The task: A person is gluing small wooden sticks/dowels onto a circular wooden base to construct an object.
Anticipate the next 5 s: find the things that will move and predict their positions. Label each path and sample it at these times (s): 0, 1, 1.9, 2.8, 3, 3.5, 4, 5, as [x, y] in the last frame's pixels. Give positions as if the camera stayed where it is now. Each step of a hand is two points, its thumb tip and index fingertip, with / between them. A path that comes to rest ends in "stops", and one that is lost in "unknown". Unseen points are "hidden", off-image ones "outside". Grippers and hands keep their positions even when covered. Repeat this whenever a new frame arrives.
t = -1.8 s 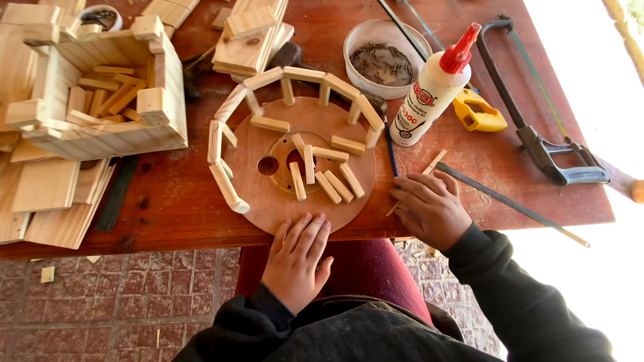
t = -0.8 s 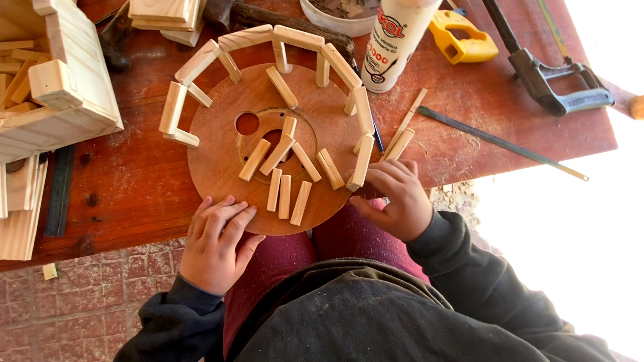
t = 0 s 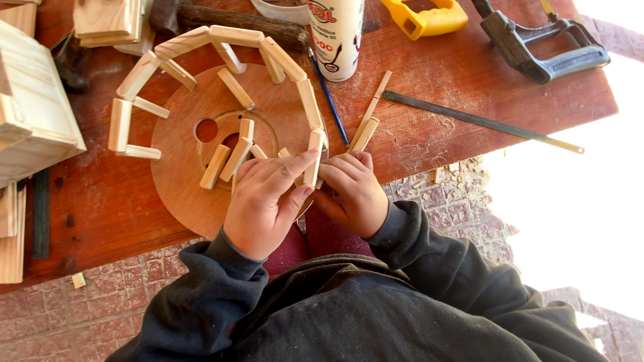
left hand: [308, 185]/[317, 153] [311, 182]/[312, 153] [312, 183]/[315, 154] [314, 189]/[300, 148] [315, 188]/[302, 151] [313, 187]/[306, 155] [315, 187]/[306, 154] [309, 192]/[319, 162]
right hand: [308, 193]/[313, 173] [312, 188]/[309, 172] [312, 189]/[310, 176] [330, 175]/[309, 164] [319, 178]/[308, 161] [317, 178]/[307, 161] [317, 177]/[307, 162] [336, 159]/[308, 132]

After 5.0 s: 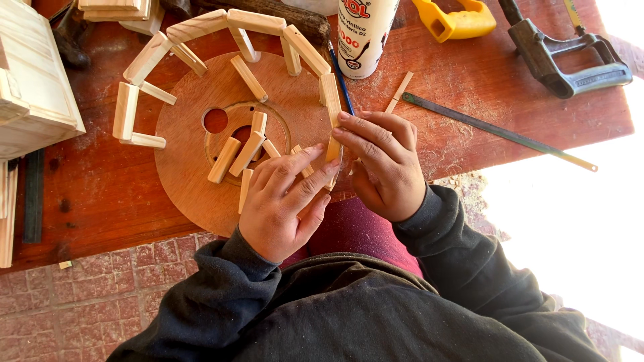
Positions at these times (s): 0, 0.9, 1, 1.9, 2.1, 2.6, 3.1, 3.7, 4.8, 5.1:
small square-ended wooden stick: hidden [256, 214] [256, 214] [252, 176] [255, 175] [280, 211] [282, 226] [291, 221] stops
left hand: [326, 193]/[341, 164] [85, 273]/[124, 212] [100, 265]/[163, 214] [252, 195]/[256, 172] [260, 189]/[249, 169] [283, 217]/[272, 200] [288, 227]/[280, 221] [297, 225]/[286, 218] [297, 227]/[290, 213] [295, 232]/[285, 216]
right hand: [357, 161]/[331, 131] [222, 319]/[204, 264] [219, 330]/[194, 279] [315, 277]/[318, 272] [316, 273]/[319, 269] [315, 284]/[319, 282] [319, 285]/[322, 282] [322, 279]/[323, 276] [401, 152]/[385, 136] [402, 145]/[389, 117]

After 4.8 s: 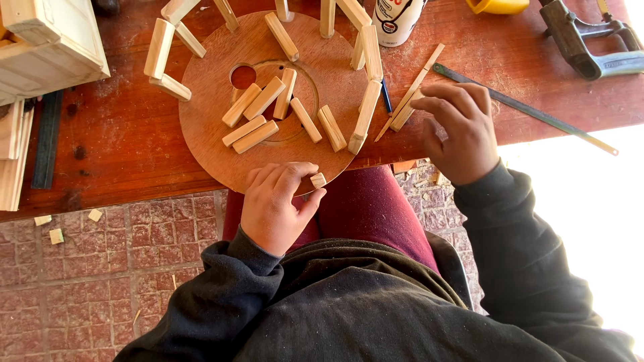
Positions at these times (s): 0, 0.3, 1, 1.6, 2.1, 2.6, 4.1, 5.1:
thick wooden stick: [406, 112] [408, 109] [424, 154] [445, 124] [443, 103] [451, 105] stops
small angle-cut wooden stick: [306, 120] [306, 120] [306, 120] [306, 120] [309, 126] [284, 107] [256, 182] [262, 182]
left hand: [319, 189]/[315, 172] [319, 191]/[311, 173] [303, 200]/[293, 172] [279, 190]/[277, 170] [290, 130]/[299, 110] [285, 127]/[284, 109] [253, 190]/[245, 181] [268, 190]/[269, 171]
right hand: [428, 120]/[416, 102] [429, 116]/[421, 83] [413, 177]/[412, 152] [447, 132]/[437, 90] [434, 126]/[438, 89] [415, 136]/[415, 121] [409, 163]/[404, 155] [406, 164]/[400, 157]

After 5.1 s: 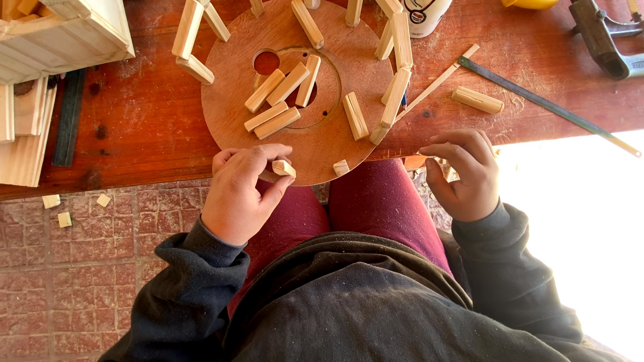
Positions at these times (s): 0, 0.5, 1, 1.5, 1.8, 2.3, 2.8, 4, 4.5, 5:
small angle-cut wooden stick: [283, 169] [293, 172] [314, 176] [313, 176] [289, 157] [258, 144] stops
left hand: [288, 177]/[291, 158] [304, 180]/[301, 164] [320, 184]/[323, 164] [319, 186]/[317, 159] [294, 175]/[288, 169] [249, 151]/[246, 135] [233, 143]/[231, 140] outside outside outside

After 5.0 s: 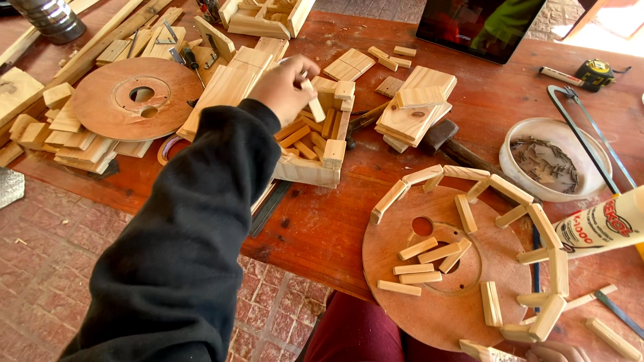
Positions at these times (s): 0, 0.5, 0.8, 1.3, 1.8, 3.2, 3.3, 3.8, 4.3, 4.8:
small square-ended wooden stick: [481, 351] [481, 351] [481, 351] [481, 351] [481, 351] [456, 344] [454, 345] [447, 345] [470, 349] [469, 348]
pale flat wooden stick: [312, 101] [469, 168] [500, 298] [503, 349] [500, 347] [467, 324] [467, 324] [459, 333] outside outside
left hand: [314, 101]/[315, 87] [444, 182]/[463, 163] [485, 318]/[481, 295] [491, 358]/[476, 346] [492, 360]/[475, 345] [469, 347]/[461, 325] [466, 355]/[455, 322] [443, 352]/[444, 339] [472, 352]/[474, 343] [470, 352]/[473, 341]

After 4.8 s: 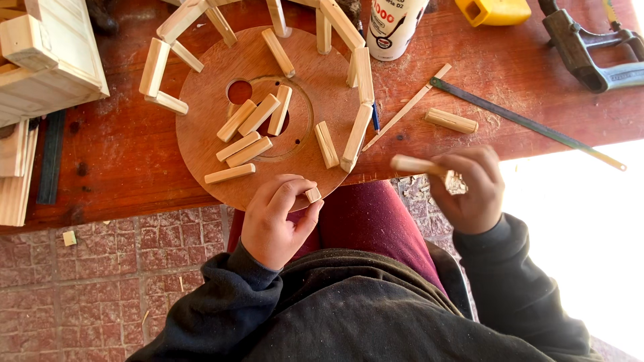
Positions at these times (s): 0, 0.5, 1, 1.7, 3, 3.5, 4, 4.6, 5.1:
small square-ended wooden stick: [312, 196] [313, 200] [305, 207] [305, 207] [307, 208] [307, 208] [306, 208] [305, 205] [304, 203]
pale flat wooden stick: [418, 166] [322, 184] [315, 190] [318, 189] [316, 193] [317, 193] [315, 194] [373, 161] [428, 120]
left hand: [317, 198]/[312, 188] [316, 202]/[308, 193] stops
right hand: [430, 167]/[438, 156] [346, 171]/[335, 161] [343, 167]/[325, 166] [349, 164]/[336, 164] [331, 178]/[316, 167] [331, 180]/[319, 171] [330, 178]/[320, 174] [385, 164]/[372, 153] [437, 127]/[432, 112]

